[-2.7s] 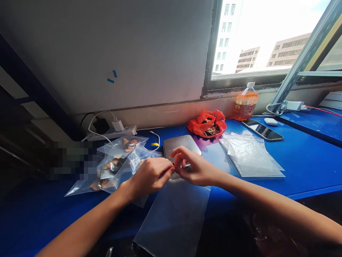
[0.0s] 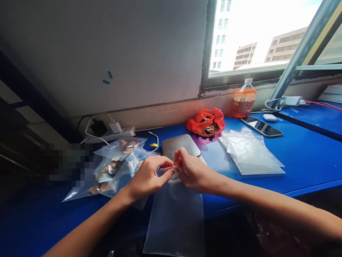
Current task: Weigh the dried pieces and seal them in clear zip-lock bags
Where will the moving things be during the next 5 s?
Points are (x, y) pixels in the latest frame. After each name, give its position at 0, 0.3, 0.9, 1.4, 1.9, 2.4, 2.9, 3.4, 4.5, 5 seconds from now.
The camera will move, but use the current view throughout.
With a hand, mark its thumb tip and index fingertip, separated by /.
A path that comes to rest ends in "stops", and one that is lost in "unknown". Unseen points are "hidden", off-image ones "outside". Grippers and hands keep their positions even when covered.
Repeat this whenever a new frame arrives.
empty clear zip-lock bag: (175, 213) (169, 212) (171, 206) (169, 208) (165, 209) (165, 212) (160, 214) (172, 203) (203, 136) (241, 149)
left hand: (174, 168)/(174, 171) (171, 166)/(172, 169) (171, 166)/(170, 168) (171, 167)/(170, 170) (171, 168)/(170, 171) (172, 168)/(171, 170) (172, 168)/(170, 171) (164, 163)/(163, 168) (138, 142)/(137, 144) (135, 144)/(134, 146)
right hand: (181, 172)/(178, 165) (181, 171)/(177, 162) (183, 169)/(176, 159) (182, 169)/(174, 160) (180, 168)/(176, 162) (180, 167)/(176, 162) (178, 167)/(176, 168) (184, 160)/(179, 165) (225, 113)/(222, 111) unknown

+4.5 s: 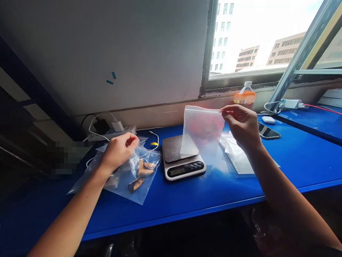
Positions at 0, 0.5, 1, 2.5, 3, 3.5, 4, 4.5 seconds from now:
empty clear zip-lock bag: (202, 136) (250, 158) (269, 167) (250, 169) (253, 165) (252, 165) (251, 165) (248, 165)
zip-lock bag of dried pieces: (137, 173) (137, 173) (138, 177) (133, 166) (138, 166) (139, 165) (140, 165) (142, 165)
left hand: (139, 140)/(138, 142) (136, 142)/(135, 145) (143, 151)/(142, 146) (131, 138)/(136, 136) (138, 140)/(142, 139) (138, 140)/(142, 139) (139, 141)/(143, 140) (140, 141)/(144, 140)

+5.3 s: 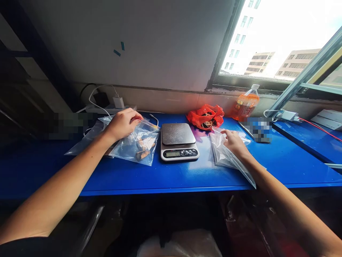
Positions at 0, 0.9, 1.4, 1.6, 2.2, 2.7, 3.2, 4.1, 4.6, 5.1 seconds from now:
empty clear zip-lock bag: (233, 157) (240, 160) (240, 160) (240, 160) (240, 160) (240, 160) (229, 154) (238, 151) stops
zip-lock bag of dried pieces: (137, 143) (138, 140) (144, 163) (147, 165) (147, 172) (147, 165) (149, 172) (139, 165) (145, 173) (146, 185)
left hand: (138, 120)/(142, 120) (136, 114)/(137, 114) (156, 131)/(158, 131) (159, 134)/(160, 135) (162, 143)/(164, 144) (158, 136)/(159, 138) (159, 142)/(162, 144) (153, 135)/(155, 136) (163, 144)/(164, 146) (165, 149)/(167, 151)
right hand: (226, 141)/(221, 134) (226, 125)/(227, 122) (168, 137)/(168, 142) (170, 140)/(168, 137) (167, 143)/(165, 138) (168, 139)/(161, 133) (221, 163)/(226, 151) (163, 140)/(166, 144) (166, 149)/(168, 139) (169, 151)/(168, 144)

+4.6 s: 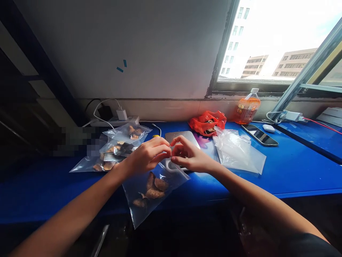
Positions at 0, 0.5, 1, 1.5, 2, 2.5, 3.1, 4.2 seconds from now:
zip-lock bag of dried pieces: (152, 187) (155, 201) (151, 184) (157, 188) (155, 189) (157, 194) (155, 184) (152, 115)
left hand: (168, 155)/(170, 157) (171, 160)/(173, 162) (161, 148)/(162, 151) (163, 154)/(161, 154) (163, 150)/(156, 153) (166, 154)/(157, 156) (160, 148)/(148, 153) (133, 118)/(128, 118)
right hand: (172, 160)/(173, 149) (175, 162)/(174, 154) (170, 161)/(166, 154) (172, 156)/(168, 156) (170, 157)/(168, 156) (170, 163)/(170, 160) (172, 155)/(183, 156) (177, 139)/(172, 138)

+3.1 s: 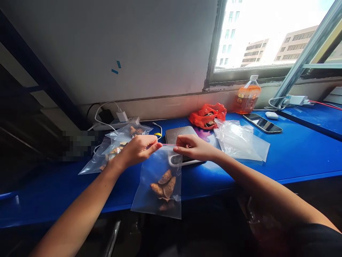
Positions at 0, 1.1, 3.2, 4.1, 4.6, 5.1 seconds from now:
zip-lock bag of dried pieces: (159, 180) (149, 112) (119, 134) stops
left hand: (160, 144)/(150, 151) (130, 117)/(126, 118) (161, 160)/(165, 155) stops
right hand: (172, 150)/(183, 151) (175, 134)/(171, 134) (224, 111)/(226, 112) (222, 118)/(220, 111) (226, 112)/(224, 108) (228, 110)/(229, 105)

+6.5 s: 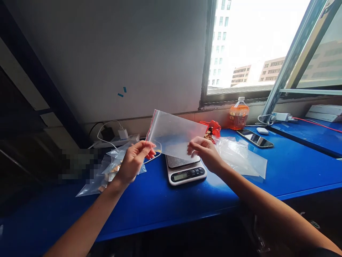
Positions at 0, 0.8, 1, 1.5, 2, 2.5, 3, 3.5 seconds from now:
empty clear zip-lock bag: (176, 136) (161, 187) (160, 203) (163, 209) (165, 214) (165, 208) (149, 184) (131, 157)
left hand: (152, 145)/(154, 148) (158, 151)/(159, 153) (164, 158)/(162, 164) (172, 167)/(171, 171) (175, 171)/(173, 177) (171, 166)/(172, 170) (152, 148)/(152, 151) (116, 142)/(113, 141)
right hand: (190, 143)/(191, 147) (184, 149)/(184, 156) (181, 158)/(182, 161) (175, 170)/(176, 173) (179, 175)/(177, 169) (179, 173)/(176, 166) (178, 167)/(178, 161) (180, 159)/(179, 155)

